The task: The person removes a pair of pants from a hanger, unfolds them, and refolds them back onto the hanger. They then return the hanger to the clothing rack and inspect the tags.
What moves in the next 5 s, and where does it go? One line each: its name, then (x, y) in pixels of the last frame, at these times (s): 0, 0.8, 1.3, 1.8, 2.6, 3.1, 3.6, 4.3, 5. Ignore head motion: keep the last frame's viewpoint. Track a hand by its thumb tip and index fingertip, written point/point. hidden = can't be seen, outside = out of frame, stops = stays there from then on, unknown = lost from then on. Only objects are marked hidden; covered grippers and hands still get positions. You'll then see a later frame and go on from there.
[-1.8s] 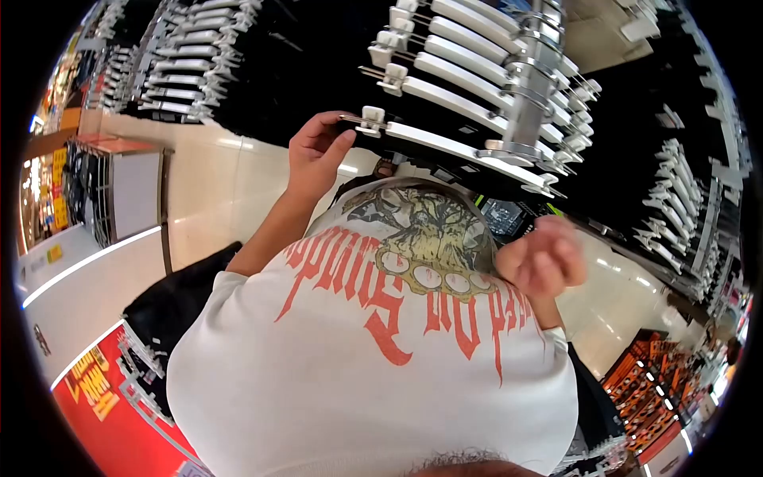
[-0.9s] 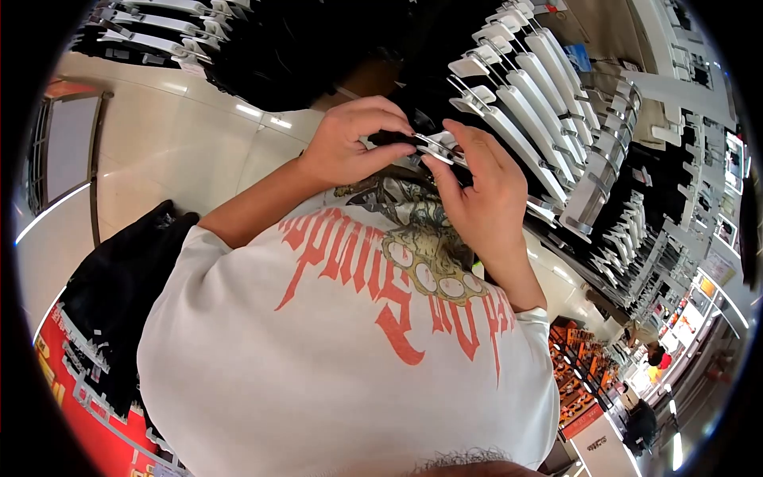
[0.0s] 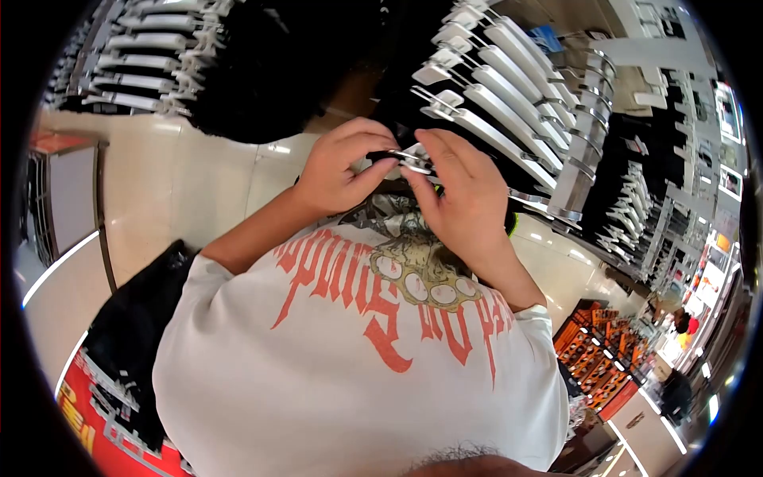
black pants on white clip hanger: (453, 185) (483, 187) (492, 185) stops
left hand: (387, 160)/(392, 146) (393, 156)/(398, 146) (409, 116)/(409, 89) (419, 124)/(421, 108) (428, 123)/(432, 115) (417, 85)/(420, 71) (426, 98)/(433, 85) (427, 101)/(431, 88) (424, 72)/(420, 64)
right hand: (413, 170)/(425, 135) (415, 173)/(430, 135) (464, 133)/(485, 97) (453, 144)/(466, 110) (457, 143)/(468, 111) (468, 119)/(489, 94) (463, 109)/(477, 80) (461, 107)/(471, 76) (478, 100)/(499, 71)

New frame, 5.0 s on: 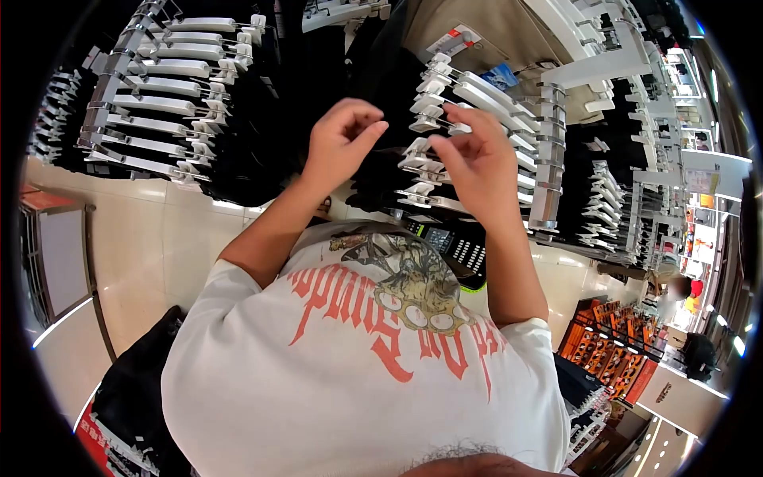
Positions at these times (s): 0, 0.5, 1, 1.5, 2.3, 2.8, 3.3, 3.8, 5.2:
black pants on white clip hanger: (459, 211) (459, 211) (459, 211) (459, 211) (459, 211) (557, 239) (594, 249) (576, 244) (584, 239)
left hand: (382, 125)/(378, 118) (410, 140)/(412, 120) (415, 140)/(419, 129) (442, 146)/(445, 136) (444, 163)/(449, 134) (544, 239)/(555, 228) (585, 270)/(595, 262) (564, 254)/(582, 240) (559, 231)/(566, 223)
right hand: (431, 143)/(445, 113) (441, 139)/(449, 115) (446, 144)/(451, 118) (468, 152)/(474, 128) (506, 218)/(510, 195) (548, 265)/(559, 254) (568, 239)/(581, 225) (551, 249)/(556, 238) (543, 236)/(550, 228)

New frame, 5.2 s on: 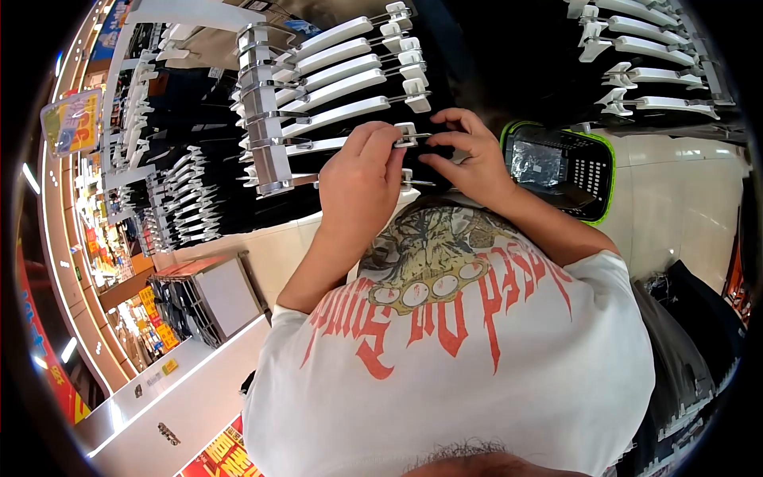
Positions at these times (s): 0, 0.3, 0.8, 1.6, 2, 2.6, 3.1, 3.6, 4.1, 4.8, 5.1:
left hand: (400, 152)/(397, 136) (399, 153)/(396, 146) (402, 151)/(400, 135) (408, 149)/(411, 120) (415, 147)/(413, 122) (406, 118)/(405, 95) (404, 123)/(408, 108) (411, 120)/(411, 104) (410, 122)/(413, 106) (405, 91)/(403, 68) (405, 96)/(406, 82)
right hand: (430, 157)/(433, 140) (429, 160)/(430, 146) (433, 150)/(435, 140) (430, 145)/(427, 130) (437, 149)/(431, 134) (434, 122)/(433, 108) (427, 137)/(433, 125) (428, 133)/(432, 122) (433, 132)/(435, 123) (427, 108)/(436, 93) (424, 112)/(429, 98)

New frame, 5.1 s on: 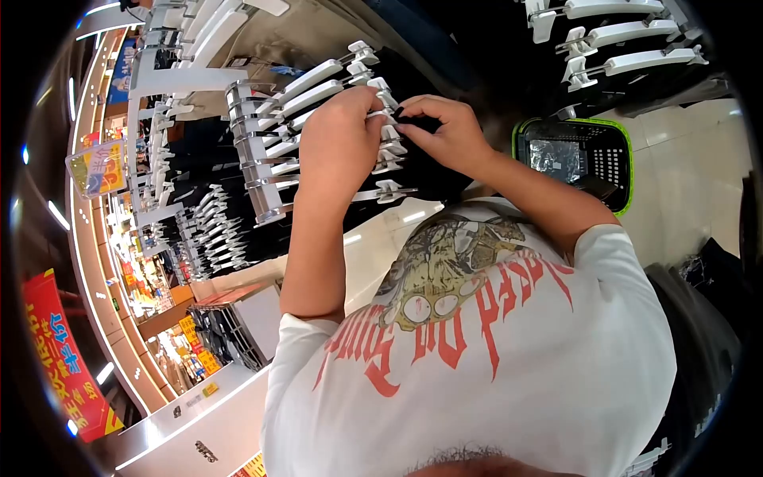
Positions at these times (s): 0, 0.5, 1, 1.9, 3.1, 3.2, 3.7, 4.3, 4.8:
left hand: (377, 117)/(374, 104) (380, 126)/(377, 118) (380, 131)/(379, 123) (368, 107)/(373, 97) (326, 87)/(334, 63) (342, 93)/(347, 71) (349, 103)/(358, 87) (352, 103)/(355, 92) (357, 94)/(354, 86)
right hand: (404, 129)/(407, 114) (415, 136)/(408, 125) (413, 139)/(407, 129) (404, 113)/(407, 103) (394, 105)/(391, 91) (391, 104)/(391, 90) (387, 105)/(387, 87) (386, 111)/(387, 93) (394, 110)/(393, 91)

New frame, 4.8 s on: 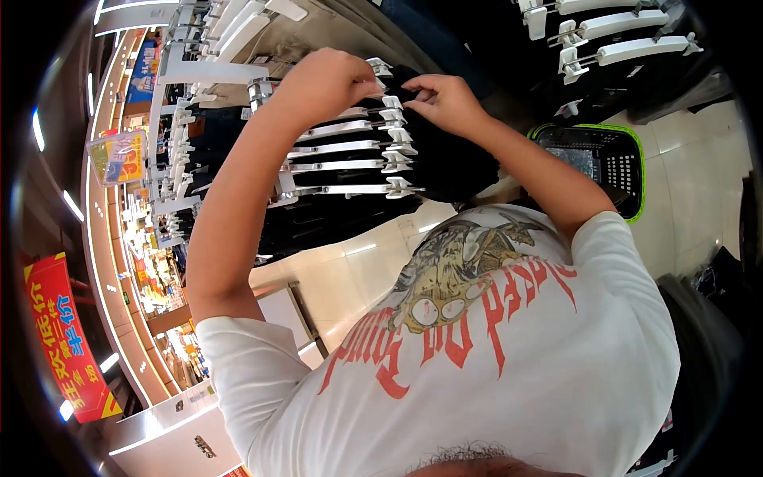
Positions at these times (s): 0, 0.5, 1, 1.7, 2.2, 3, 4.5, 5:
khaki pants on white clip hanger: (328, 30) (328, 30) (328, 30) (328, 30) (328, 30) (328, 30) (240, 91) (203, 174)
left hand: (370, 87)/(368, 80) (365, 69)/(371, 60) (364, 68)/(370, 59) (366, 72)/(367, 65) (237, 146)/(241, 117) (221, 106)/(212, 97) (222, 67)/(228, 57) unknown
right hand: (406, 106)/(406, 89) (403, 79)/(408, 60) (396, 72)/(400, 60) (402, 69)/(403, 59) (469, 123)/(471, 115) (473, 202)/(483, 199) (474, 254)/(480, 253) unknown

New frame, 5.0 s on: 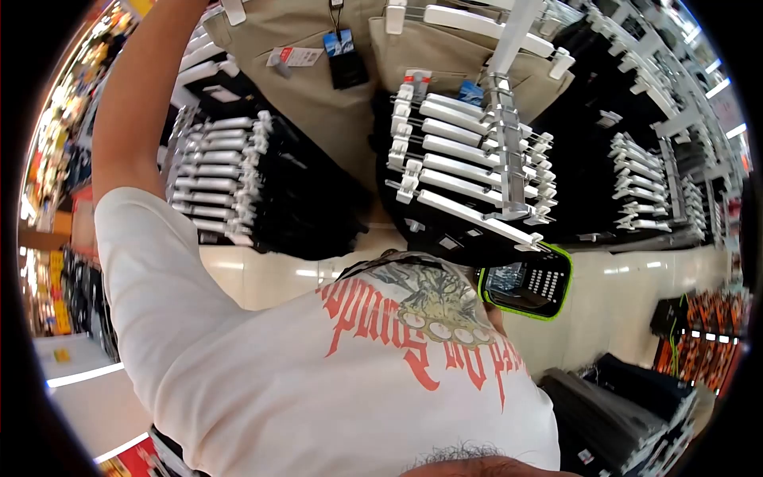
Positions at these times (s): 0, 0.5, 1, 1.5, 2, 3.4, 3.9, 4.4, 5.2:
khaki pants on white clip hanger: (425, 90) (343, 190) (264, 431) (291, 454) (357, 460) hidden hidden hidden (414, 416)

